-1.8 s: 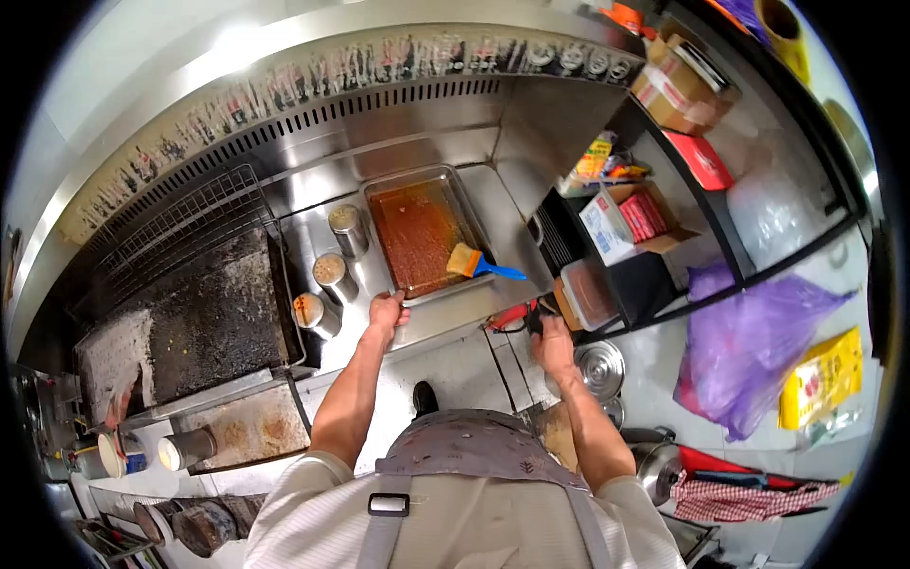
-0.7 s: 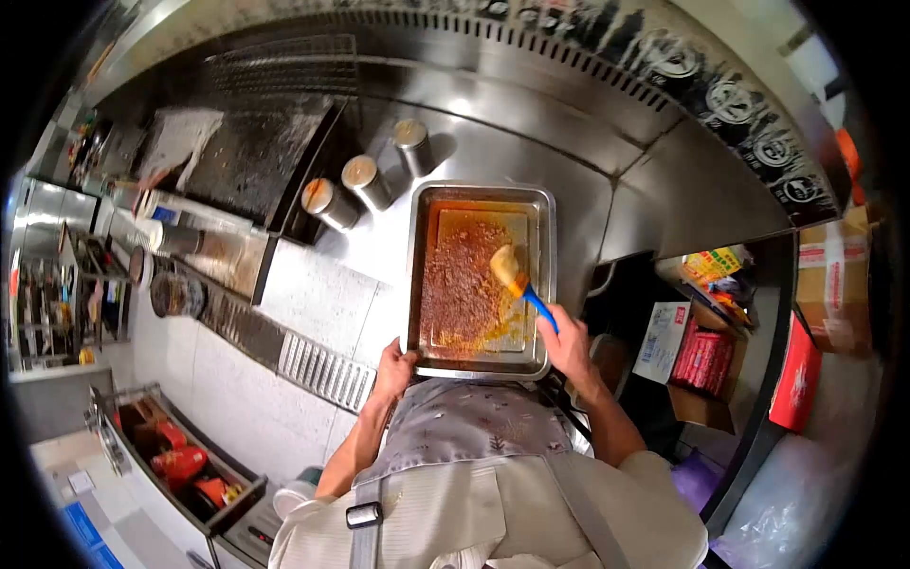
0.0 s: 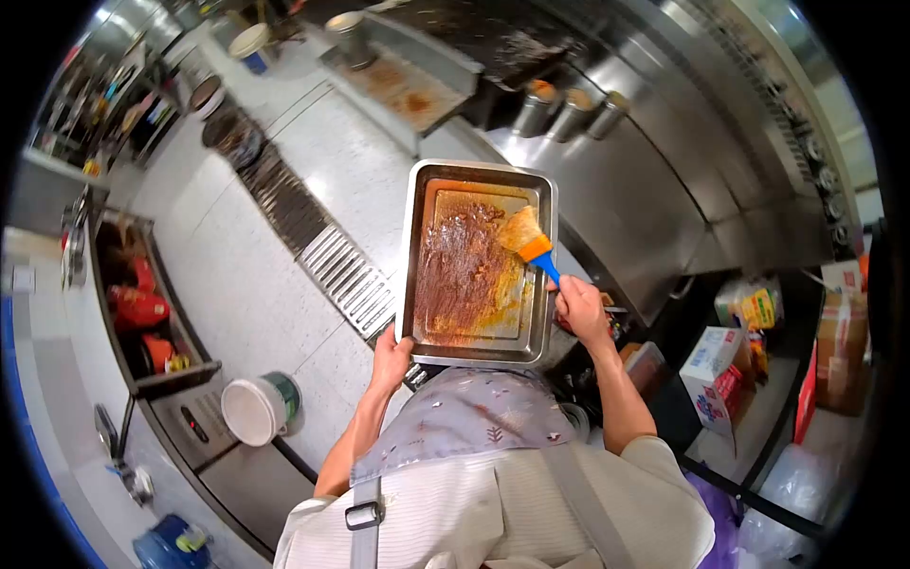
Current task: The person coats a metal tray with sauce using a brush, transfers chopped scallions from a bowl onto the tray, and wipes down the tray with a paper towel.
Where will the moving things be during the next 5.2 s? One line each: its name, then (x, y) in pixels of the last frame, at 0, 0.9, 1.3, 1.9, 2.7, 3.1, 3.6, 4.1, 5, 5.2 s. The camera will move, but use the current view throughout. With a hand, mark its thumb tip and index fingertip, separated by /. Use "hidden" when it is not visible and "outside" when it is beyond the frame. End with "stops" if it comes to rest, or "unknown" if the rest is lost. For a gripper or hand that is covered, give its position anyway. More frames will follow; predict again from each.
large sauce-coated metal tray: (476, 265) (201, 269) (144, 301) (102, 338) (107, 346) stops
wide basting brush with blue handle: (537, 250) (192, 243) (128, 271) (90, 311) (87, 330) (92, 334) (91, 351) (90, 364) (89, 349) (90, 350)
white and green tissue pack: hidden (135, 477) (135, 477) (135, 477) (135, 477) (137, 477) (124, 454) (115, 443) (122, 444) (129, 443)
left hand: (409, 341)/(416, 326) (190, 347)/(190, 337) (147, 355)/(148, 350) (106, 372)/(108, 370) (108, 425)/(114, 429) (128, 481)/(137, 486) (116, 464)/(117, 462) (102, 446)/(105, 445) (109, 438)/(110, 439) (115, 446)/(116, 446)
right hand: (562, 278)/(550, 293) (197, 238)/(206, 252) (127, 265)/(135, 266) (87, 305)/(89, 300) (81, 318)/(82, 316) (86, 328)/(86, 325) (84, 345)/(83, 342) (83, 355)/(83, 352) (83, 341)/(83, 338) (84, 342)/(84, 340)

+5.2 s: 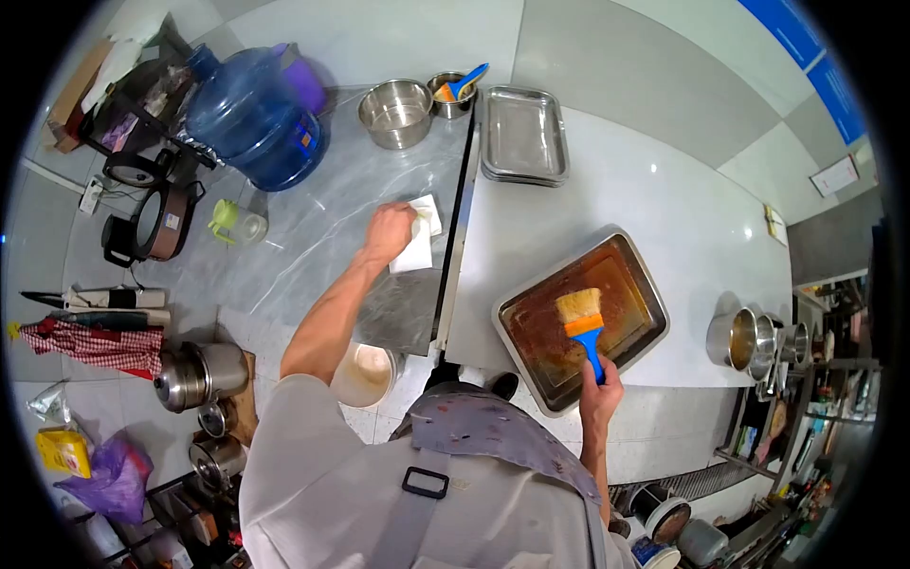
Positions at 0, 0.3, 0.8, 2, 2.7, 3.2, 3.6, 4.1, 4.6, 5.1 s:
wide basting brush with blue handle: (584, 327) (590, 326) (602, 333) (701, 393) (776, 364) (767, 360) (786, 349) (756, 271) (639, 280) (634, 297)
white and green tissue pack: (424, 216) (419, 201) (416, 238) stops
white paper towel: (412, 250) (421, 223) (420, 198) (592, 325) (610, 327) (618, 333) (608, 340) (566, 356) (536, 354) (534, 338)
wide steel mixing bowl: (762, 346) (762, 346) (762, 346) (762, 346) (762, 346) (760, 347) (773, 339) (719, 274) (621, 309) (579, 274)
chopped green scallions: hidden hidden hidden hidden (761, 353) (750, 349) (762, 343) (710, 295) (623, 319) (572, 293)
left hand: (409, 219)/(413, 216) (394, 203)/(402, 195) (406, 194)/(403, 171) (581, 313)/(581, 306) (605, 320)/(604, 313) (610, 328)/(608, 317) (597, 335)/(598, 324) (561, 303)/(561, 309) (576, 324)/(547, 322) (535, 301)/(520, 305)
right hand: (588, 363)/(594, 360) (594, 363)/(600, 359) (616, 365)/(593, 369) (694, 425)/(680, 422) (768, 384)/(761, 389) (757, 376)/(752, 385) (771, 368)/(770, 375) (758, 305)/(760, 300) (676, 291)/(684, 286) (663, 313)/(659, 301)

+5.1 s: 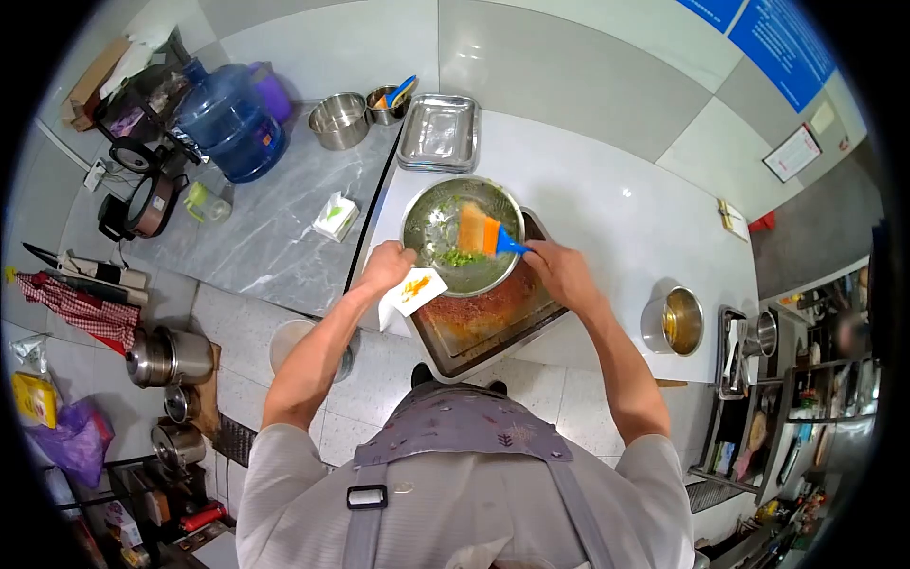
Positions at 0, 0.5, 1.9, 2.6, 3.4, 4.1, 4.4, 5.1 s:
wide basting brush with blue handle: (495, 239) (486, 254) (477, 241) (486, 251) (493, 267) (483, 272) (481, 261) (477, 242)
white paper towel: (414, 292) (436, 296) (431, 293) (437, 284) (431, 284) (426, 284) (431, 286) (427, 273)
chopped green scallions: (461, 257) (490, 222) (452, 250) (466, 271) (480, 299) (488, 297) stops
left hand: (411, 253)/(403, 262) (425, 257)/(416, 270) (420, 259)/(412, 271) (426, 256)/(421, 256) (426, 256)/(418, 257) (417, 248)/(409, 248) stops
right hand: (529, 254)/(527, 246) (512, 262)/(507, 256) (500, 266)/(493, 260) (500, 272)/(501, 259) (506, 286)/(504, 280) (506, 290)/(499, 282) (501, 282)/(498, 270) (497, 264)/(490, 252)

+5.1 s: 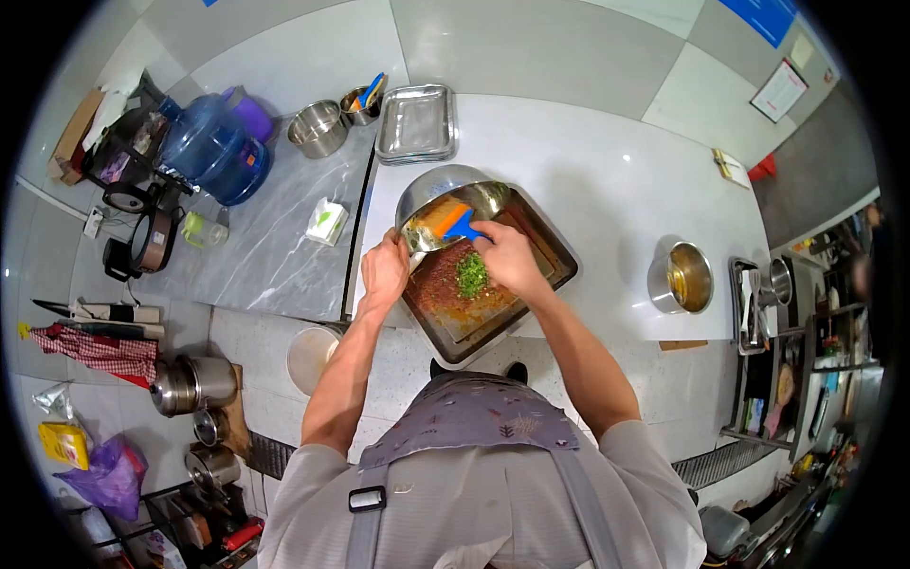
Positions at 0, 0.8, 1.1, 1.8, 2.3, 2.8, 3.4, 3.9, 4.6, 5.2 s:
wide basting brush with blue handle: (456, 223) (480, 187) (477, 193) (484, 201) (467, 236) (460, 239) (468, 258) (482, 225) (518, 262) (621, 318)
white paper towel: (414, 262) (418, 267) (417, 267) (422, 269) (425, 277) (424, 272) (428, 271) (425, 265) (430, 309) (563, 337)
wide steel mixing bowl: (452, 209) (452, 213) (454, 217) (459, 220) (468, 220) (466, 215) (468, 216) (468, 208) (472, 232) (619, 290)
left hand: (402, 238)/(396, 238) (404, 233)/(396, 242) (406, 234)/(396, 241) (409, 241)/(401, 245) (413, 237)/(410, 235) (414, 238)/(410, 225) (414, 233)/(410, 220) (411, 229)/(406, 220) (425, 266)/(419, 278) (590, 296)/(583, 305)
right hand: (479, 242)/(472, 232) (508, 224)/(504, 207) (509, 226)/(506, 214) (515, 231)/(512, 220) (495, 246)/(490, 243) (496, 250)/(482, 238) (492, 260)/(490, 253) (515, 253)/(507, 238) (542, 288)/(549, 270) (656, 340)/(647, 348)

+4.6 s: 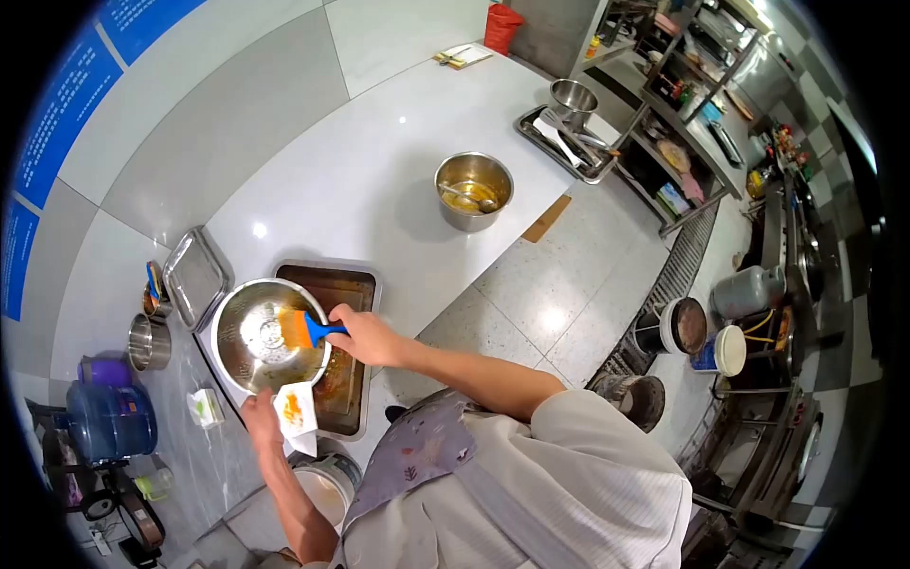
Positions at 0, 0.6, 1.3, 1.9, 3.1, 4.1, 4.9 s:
wide basting brush with blue handle: (309, 330) (426, 286) (478, 188) stops
white paper towel: (296, 415) (380, 357) (292, 376) (320, 381) (321, 410) (298, 353) (326, 395)
wide steel mixing bowl: (269, 337) (411, 263) (475, 168) stops
left hand: (263, 391)/(270, 402) (368, 307)/(374, 317) (250, 367)/(261, 357) (301, 382)/(307, 369) (323, 407)/(326, 404) (332, 425)/(330, 427) (326, 424)/(323, 426)
right hand: (334, 336)/(331, 315) (473, 272)/(473, 285) (546, 173)/(551, 170) (341, 384)/(327, 365) (329, 415)/(319, 408) (315, 355)/(310, 354) (339, 389)/(337, 387)

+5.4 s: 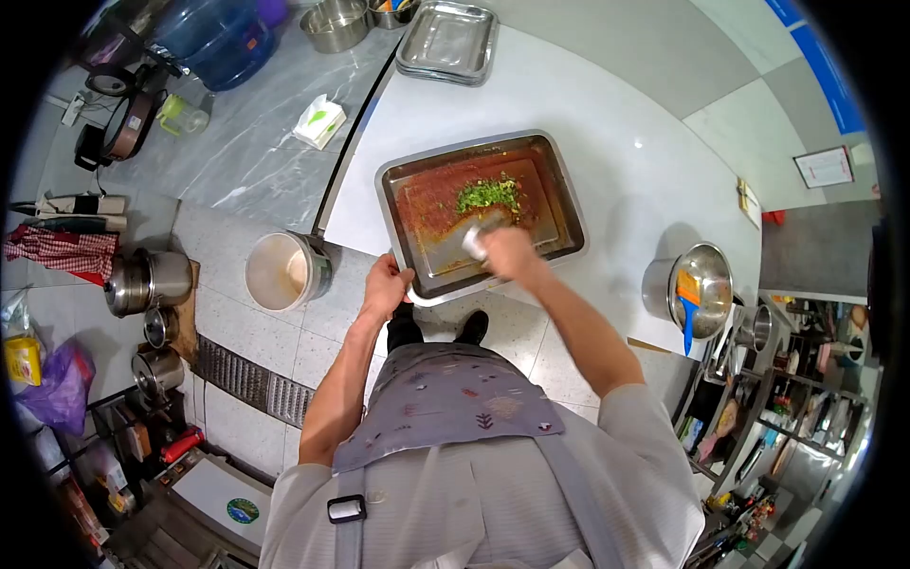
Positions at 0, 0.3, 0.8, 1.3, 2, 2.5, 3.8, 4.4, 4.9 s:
white paper towel: (476, 242) (480, 249) (414, 257) (485, 173) (461, 184) (461, 168) (487, 153) stops
chopped green scallions: (488, 195) (488, 195) (488, 195) (501, 177) (511, 182) (511, 182) (519, 176) stops
right hand: (489, 252)/(488, 251) (498, 260)/(491, 253) (430, 270)/(423, 263) (490, 190)/(491, 183) (471, 208)/(468, 199) (465, 189)/(466, 184) (484, 174)/(486, 164) (477, 176)/(480, 172) (482, 164)/(480, 156)

